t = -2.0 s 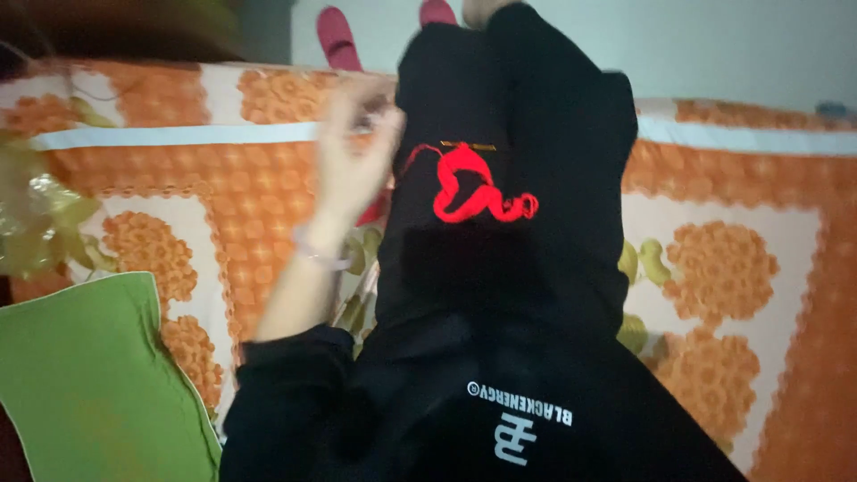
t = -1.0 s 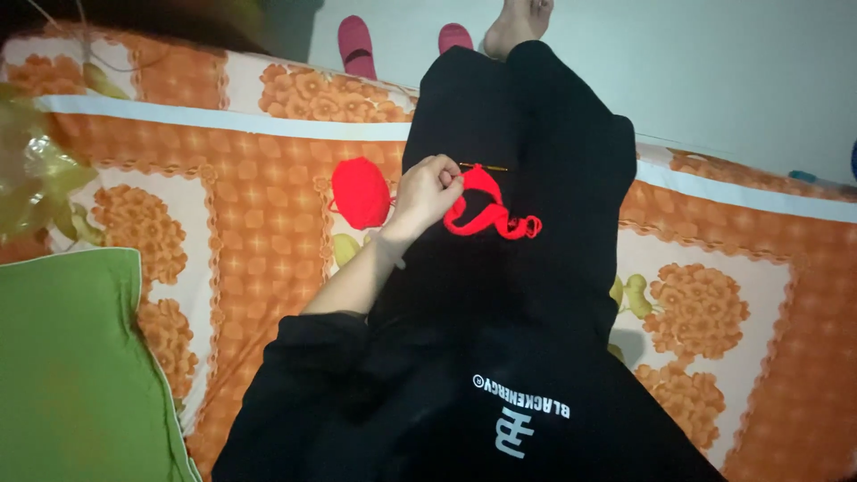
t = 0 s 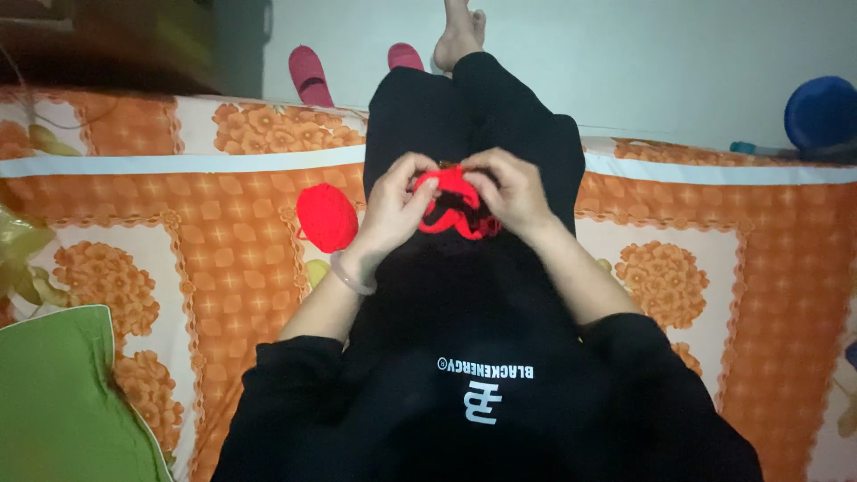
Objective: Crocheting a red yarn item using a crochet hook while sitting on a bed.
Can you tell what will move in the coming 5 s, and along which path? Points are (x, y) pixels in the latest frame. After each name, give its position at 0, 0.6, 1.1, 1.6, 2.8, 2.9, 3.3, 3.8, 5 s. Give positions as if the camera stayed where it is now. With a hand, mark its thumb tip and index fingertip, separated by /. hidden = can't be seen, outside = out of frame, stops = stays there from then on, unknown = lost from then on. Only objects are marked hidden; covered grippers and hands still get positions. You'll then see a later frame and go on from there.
red crochet piece: (450, 190) (480, 93) (519, 105) (542, 61) (537, 45) (530, 63) (582, 31) (595, 26) (557, 49)
gold crochet hook: (453, 165) hidden hidden hidden hidden hidden hidden outside hidden
left hand: (433, 180)/(438, 169) (488, 107)/(478, 83) (509, 126)/(505, 118) (494, 68)/outside (458, 56)/(469, 68) (455, 49)/(467, 60) (463, 51)/(463, 21) (486, 113)/(484, 93) (487, 64)/outside
right hand: (463, 174)/(460, 166) (519, 75)/(507, 53) (555, 89)/(547, 69) (574, 59)/(567, 39) (552, 41)/(552, 19) (552, 39)/(554, 16) (588, 13)/outside (620, 30)/outside (553, 35)/(556, 5)

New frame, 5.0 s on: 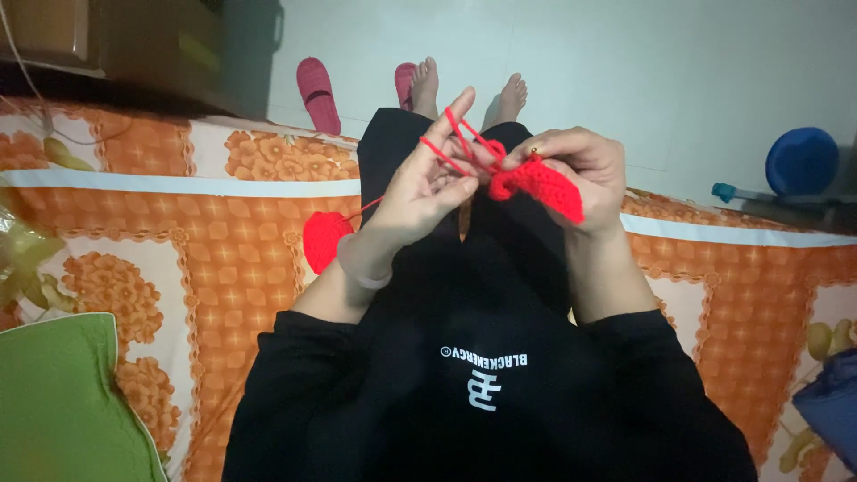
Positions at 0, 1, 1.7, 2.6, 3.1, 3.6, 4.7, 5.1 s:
red crochet piece: (538, 183) (626, 176) (703, 44) (567, 213) (620, 156) (613, 149) (593, 133) (543, 157)
gold crochet hook: (534, 153) (624, 132) hidden hidden (616, 148) (609, 133) (579, 109) (509, 127)
left hand: (476, 182)/(464, 96) (346, 36)/(363, 19) (475, 124)/(499, 81) (444, 104)/(451, 32) (426, 171)/(446, 55) (453, 158)/(488, 104) (470, 190)/(502, 195) (484, 136)/(464, 58)
right hand: (536, 170)/(539, 151) (630, 157)/(617, 125) (761, 49)/outside (549, 207)/(538, 213) (609, 164)/(597, 157) (594, 152)/(590, 142) (581, 125)/(568, 118) (522, 137)/(516, 121)

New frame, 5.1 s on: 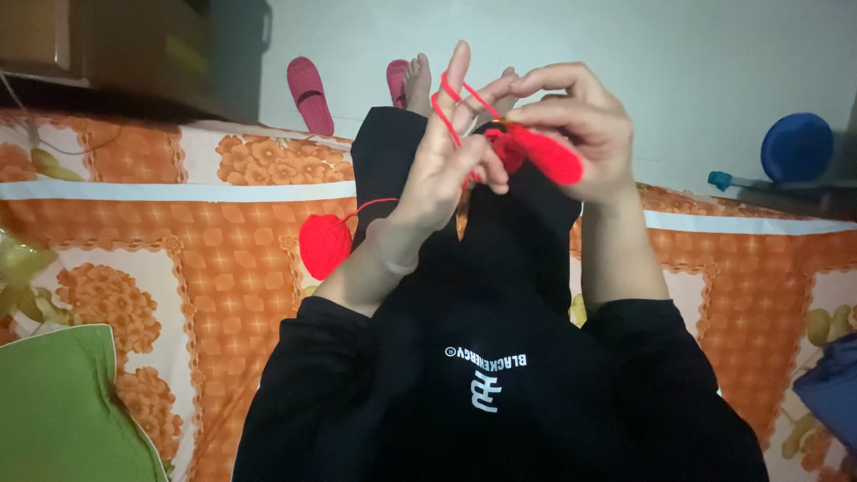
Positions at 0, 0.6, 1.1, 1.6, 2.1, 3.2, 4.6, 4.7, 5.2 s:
red crochet piece: (542, 151) (503, 175) (474, 161) (464, 167) (458, 163) (481, 163) (472, 174) stops
gold crochet hook: (506, 122) (490, 143) (483, 145) (512, 154) (524, 161) (543, 151) (536, 156) (536, 155) (537, 166)
left hand: (482, 132)/(459, 53) (493, 161)/(448, 64) (480, 154)/(437, 74) (459, 140)/(420, 76) (480, 167)/(426, 112) (478, 160)/(428, 87) (491, 179)/(405, 88) (490, 179)/(403, 87) (493, 177)/(394, 78)
right hand: (520, 132)/(514, 116) (500, 153)/(504, 137) (507, 153)/(496, 141) (535, 196)/(551, 105) (498, 165)/(495, 149) (515, 157)/(511, 149) (517, 163)/(515, 150) (517, 164)/(516, 151) (514, 170)/(514, 159)

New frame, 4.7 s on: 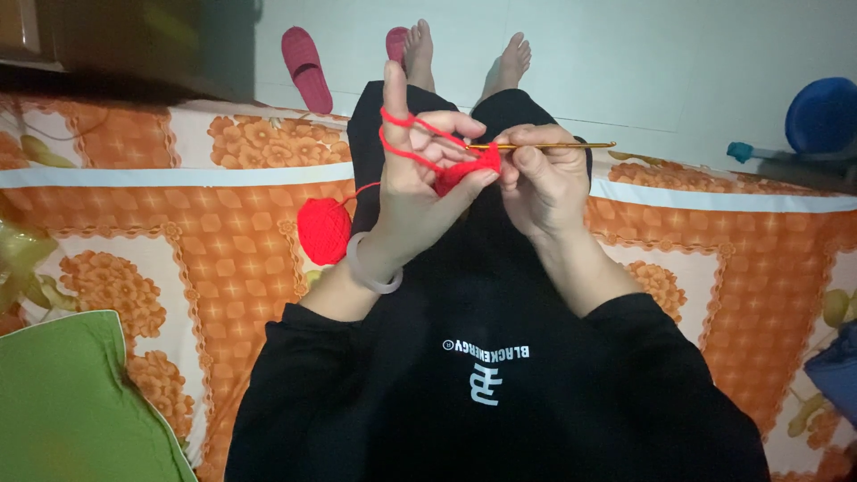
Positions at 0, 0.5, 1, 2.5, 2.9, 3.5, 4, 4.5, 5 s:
red crochet piece: (471, 166) (471, 169) (470, 173) (472, 180) (486, 186) (490, 190) (484, 178) (494, 177) (511, 181)
gold crochet hook: (541, 145) (542, 156) (527, 177) (525, 163) (527, 148) (524, 145) (525, 152) (542, 141) (557, 140)
left hand: (490, 173)/(393, 71) (493, 172)/(383, 62) (481, 166)/(400, 58) (473, 168)/(396, 87) (484, 174)/(416, 118) (484, 180)/(432, 92) (480, 170)/(424, 86) (459, 180)/(464, 110) (484, 178)/(469, 178)
right hand: (520, 154)/(519, 139) (518, 161)/(517, 149) (499, 168)/(512, 167) (504, 168)/(506, 158) (508, 156)/(508, 149) (514, 154)/(511, 151) (507, 159)/(505, 153) (521, 148)/(520, 145) (539, 149)/(541, 148)

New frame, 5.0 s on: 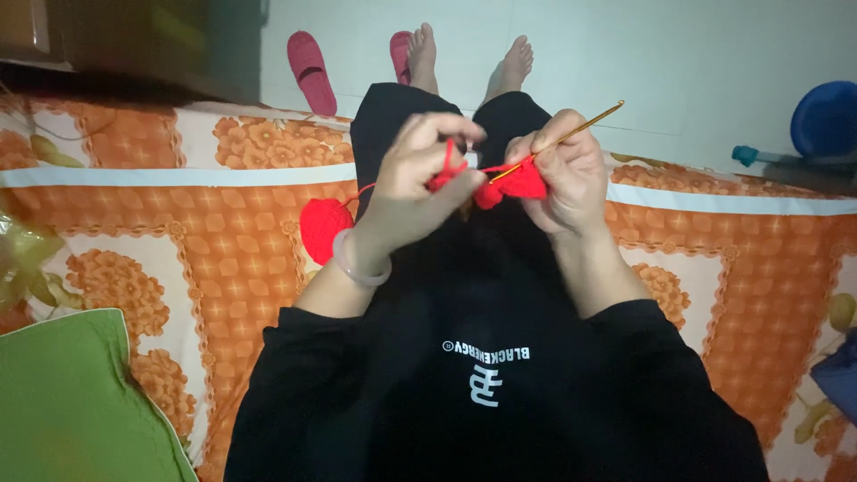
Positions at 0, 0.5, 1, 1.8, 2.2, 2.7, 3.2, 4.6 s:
red crochet piece: (512, 182) (508, 174) (494, 178) (492, 177) (482, 171) (483, 165) (486, 141) (462, 151)
gold crochet hook: (557, 141) (557, 147) (543, 157) (547, 164) (542, 191) (541, 190) (534, 170) (536, 154)
left hand: (484, 178)/(470, 178) (503, 189)/(493, 115) (491, 171)/(461, 102) (501, 180)/(465, 110) (505, 173)/(468, 111) (498, 169)/(460, 114) (493, 151)/(436, 88) (472, 153)/(438, 86)
right hand: (540, 150)/(541, 149) (537, 151)/(539, 146) (516, 163)/(536, 155) (522, 161)/(546, 165) (505, 175)/(538, 190) (503, 174)/(519, 177) (503, 153)/(520, 158) (514, 153)/(524, 149)

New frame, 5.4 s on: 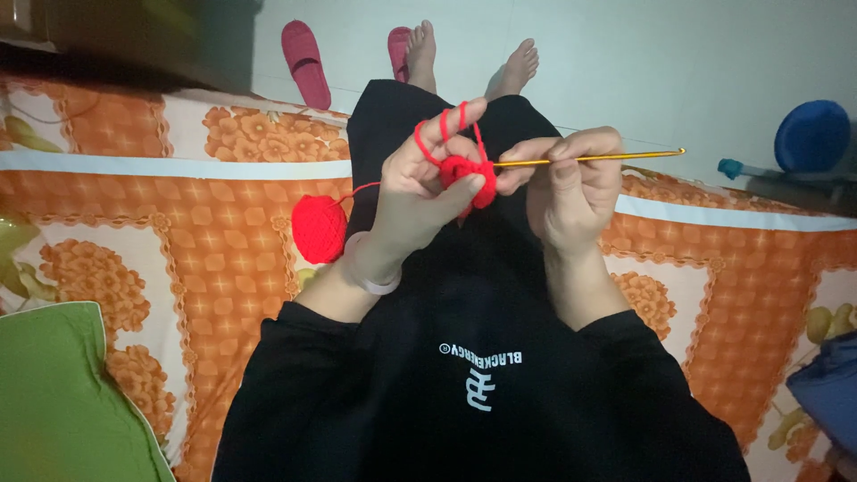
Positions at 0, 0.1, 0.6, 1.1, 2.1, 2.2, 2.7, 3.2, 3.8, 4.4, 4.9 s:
red crochet piece: (470, 178) (470, 180) (475, 183) (470, 174) (494, 168) (494, 167) (488, 174) (491, 172) (488, 172) (485, 172) (477, 163)
gold crochet hook: (578, 158) (579, 159) (549, 153) (554, 190) (547, 141) (552, 140) (580, 142) (591, 139) (590, 137) (614, 153) (589, 199)
left hand: (484, 181)/(472, 105) (484, 186)/(477, 112) (493, 183)/(490, 120) (506, 177)/(491, 124) (512, 177)/(499, 120) (507, 175)/(495, 120) (494, 180)/(489, 120) (481, 170)/(480, 121) (495, 176)/(487, 115) (492, 177)/(489, 117) (493, 168)/(489, 118)
right hand: (568, 159)/(558, 155) (571, 161)/(562, 156) (536, 158)/(541, 155) (508, 181)/(528, 176) (543, 139)/(540, 145) (544, 140)/(543, 142) (549, 148)/(560, 142) (555, 146)/(569, 139) (557, 146)/(567, 139) (545, 161)/(561, 153) (521, 171)/(537, 173)

